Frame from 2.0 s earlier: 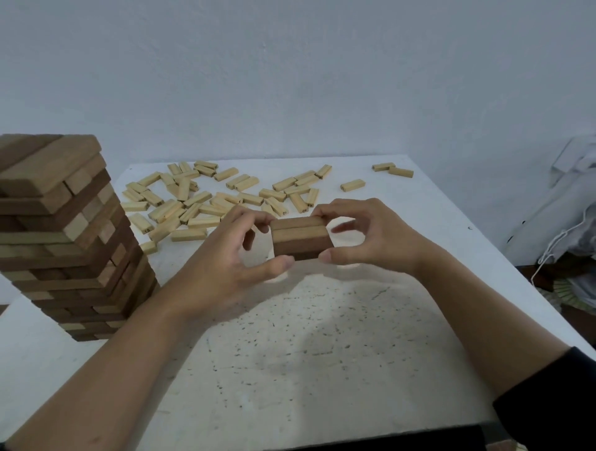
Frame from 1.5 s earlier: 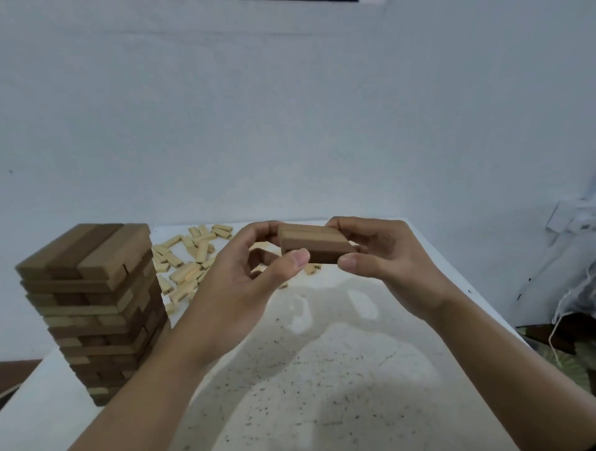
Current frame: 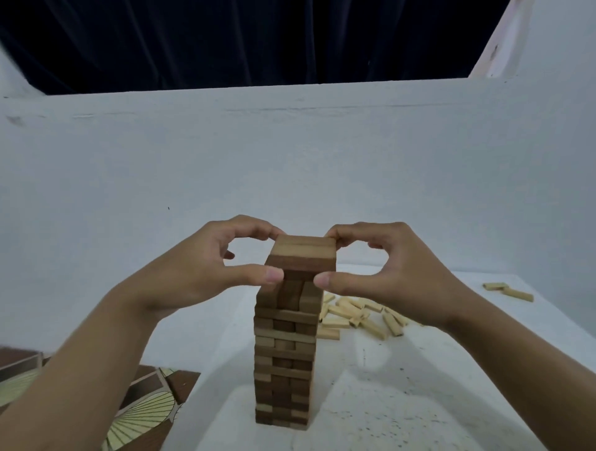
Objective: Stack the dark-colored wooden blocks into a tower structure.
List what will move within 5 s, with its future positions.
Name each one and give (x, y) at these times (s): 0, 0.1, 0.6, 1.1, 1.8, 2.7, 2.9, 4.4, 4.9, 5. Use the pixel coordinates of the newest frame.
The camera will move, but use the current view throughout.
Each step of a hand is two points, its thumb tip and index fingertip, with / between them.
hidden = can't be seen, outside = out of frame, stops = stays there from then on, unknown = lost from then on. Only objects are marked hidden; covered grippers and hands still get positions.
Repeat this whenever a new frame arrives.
row of three dark wooden blocks: (303, 253) (300, 259) (296, 273) (295, 276) stops
left hand: (281, 272)/(289, 241) (276, 280)/(287, 248) (271, 296)/(286, 260) (272, 308)/(284, 263) (271, 308)/(284, 268) (267, 326)/(277, 265) (268, 314)/(279, 261) (268, 319)/(280, 255) (257, 386)/(271, 301) (259, 379)/(268, 304)
right hand: (316, 276)/(321, 261) (312, 283)/(318, 264) (302, 303)/(311, 274) (308, 316)/(313, 253) (308, 312)/(310, 258) (305, 329)/(308, 252) (310, 316)/(312, 252) (306, 318)/(308, 248) (328, 382)/(332, 291) (326, 386)/(328, 301)

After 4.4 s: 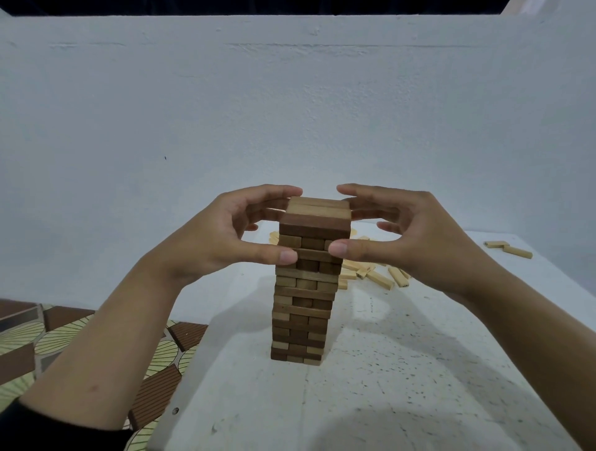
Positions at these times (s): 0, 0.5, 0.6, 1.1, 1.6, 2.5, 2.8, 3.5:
left hand: (291, 258)/(300, 198) (279, 323)/(286, 247) (281, 316)/(283, 251) (256, 212)/(287, 202) (260, 232)/(304, 220) (252, 225)/(281, 203) (262, 218)/(307, 205) (266, 223)/(318, 213)
right hand: (338, 253)/(333, 188) (350, 320)/(349, 238) (347, 324)/(345, 247) (382, 226)/(366, 196) (362, 246)/(347, 208) (365, 229)/(354, 199) (350, 223)/(317, 200) (338, 223)/(304, 231)

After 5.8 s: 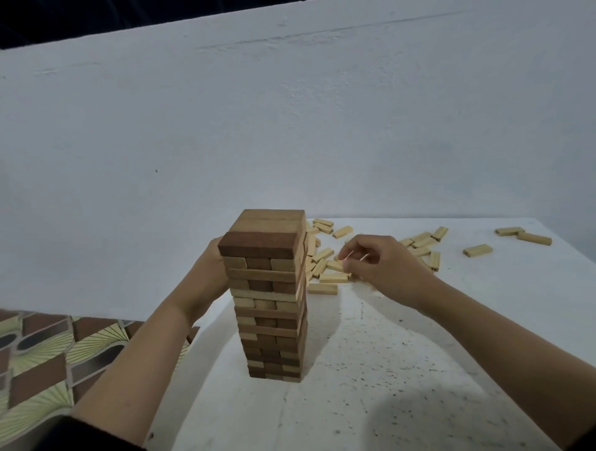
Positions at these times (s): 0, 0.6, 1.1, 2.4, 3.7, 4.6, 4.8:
left hand: (246, 261)/(255, 272) (246, 387)/(265, 312) (258, 375)/(265, 308) (265, 380)/(274, 311) (238, 291)/(246, 245) (239, 265)/(245, 209) (241, 266)/(246, 209)
right hand: (343, 260)/(340, 261) (290, 381)/(299, 302) (282, 376)/(291, 305) (283, 384)/(287, 311) (300, 288)/(310, 237) (336, 235)/(311, 227) (336, 233)/(310, 226)

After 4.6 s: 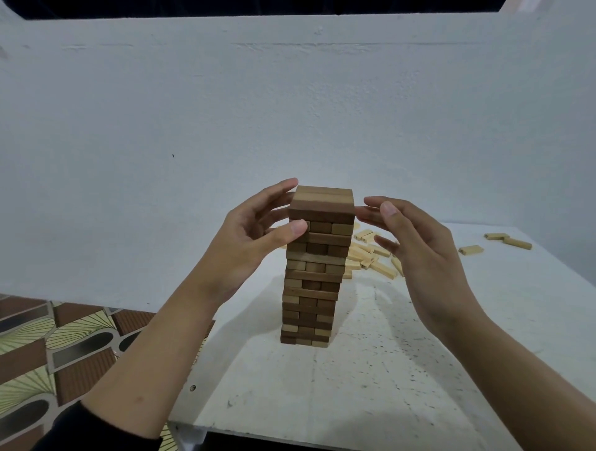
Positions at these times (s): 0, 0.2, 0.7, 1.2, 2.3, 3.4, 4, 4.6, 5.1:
row of three dark wooden blocks: (322, 203) (322, 203) (322, 203) (322, 203) (322, 203) (322, 203) (318, 201) (310, 196) (297, 190)
dark wooden block tower: (316, 269) (316, 269) (316, 269) (316, 269) (315, 267) (314, 268) (312, 264) (305, 257) (293, 251)
left hand: (302, 228)/(298, 185) (303, 229)/(299, 185) (296, 269)/(291, 213) (297, 348)/(301, 284) (296, 344)/(305, 278) (297, 341)/(306, 290) (296, 337)/(307, 286) (290, 327)/(299, 281) (282, 317)/(290, 273)
right hand: (391, 206)/(363, 201) (388, 206)/(362, 201) (362, 241)/(360, 217) (321, 351)/(326, 276) (313, 347)/(319, 281) (312, 347)/(318, 285) (312, 344)/(316, 282) (304, 334)/(310, 275) (294, 322)/(300, 268)

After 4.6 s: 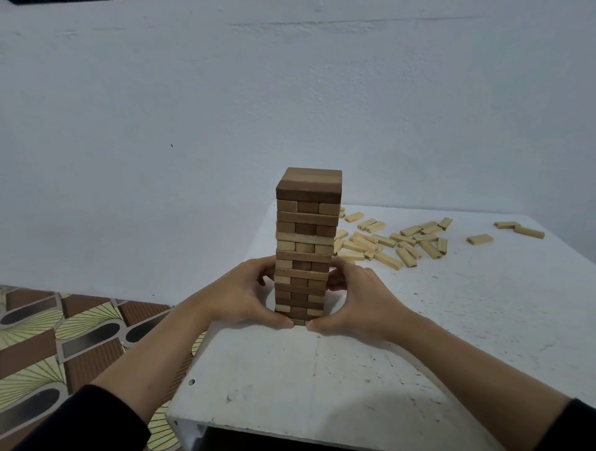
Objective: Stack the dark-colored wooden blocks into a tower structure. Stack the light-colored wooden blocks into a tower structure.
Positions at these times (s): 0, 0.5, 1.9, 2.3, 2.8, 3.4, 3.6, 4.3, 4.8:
row of three dark wooden blocks: (310, 183) (297, 178) (292, 177) stops
dark wooden block tower: (305, 248) (293, 242) (290, 238) stops
left hand: (291, 320)/(300, 272) (283, 309)/(291, 264) (279, 305)/(288, 262) (277, 306)/(286, 262) (276, 309)/(272, 266) (258, 318)/(249, 318) (305, 335)/(310, 336) (384, 247)/(356, 224) (359, 237)/(332, 229)
right hand: (306, 327)/(311, 267) (296, 315)/(301, 259) (294, 311)/(298, 256) (294, 311)/(299, 255) (305, 312)/(318, 262) (320, 309)/(334, 315) (344, 304)/(358, 314) (401, 240)/(398, 233) (388, 241)/(378, 233)

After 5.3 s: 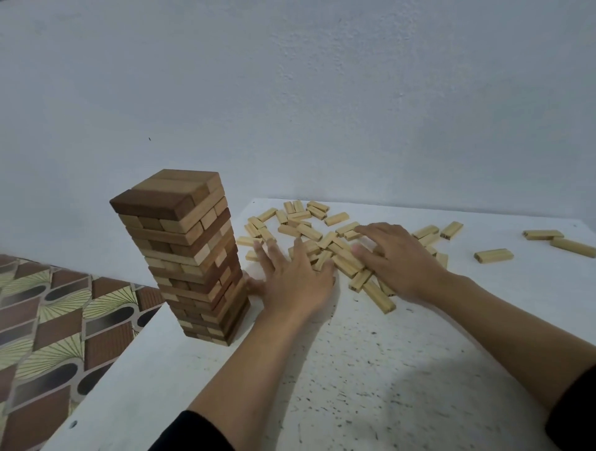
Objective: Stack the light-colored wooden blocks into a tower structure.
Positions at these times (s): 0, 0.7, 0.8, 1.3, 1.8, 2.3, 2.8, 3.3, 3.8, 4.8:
pile of light wooden blocks: (335, 251) (361, 265) (359, 264) (352, 271) (340, 270) (360, 275) (354, 275) (360, 276) (364, 273) (352, 265)
left hand: (330, 255)/(300, 235) (358, 265)/(342, 244) (342, 254)/(329, 231) (304, 225)/(277, 212) (301, 217)/(277, 210) (323, 239)/(309, 236) (305, 220)/(291, 201) (322, 219)/(321, 209) (345, 229)/(341, 225) (477, 254)/(468, 243)
right hand: (355, 244)/(355, 228) (379, 253)/(382, 254) (374, 243)/(376, 240) (326, 211)/(322, 199) (306, 213)/(295, 208) (333, 230)/(324, 233) (332, 230)/(319, 231) (353, 235)/(346, 227) (379, 243)/(374, 236) (523, 243)/(516, 239)

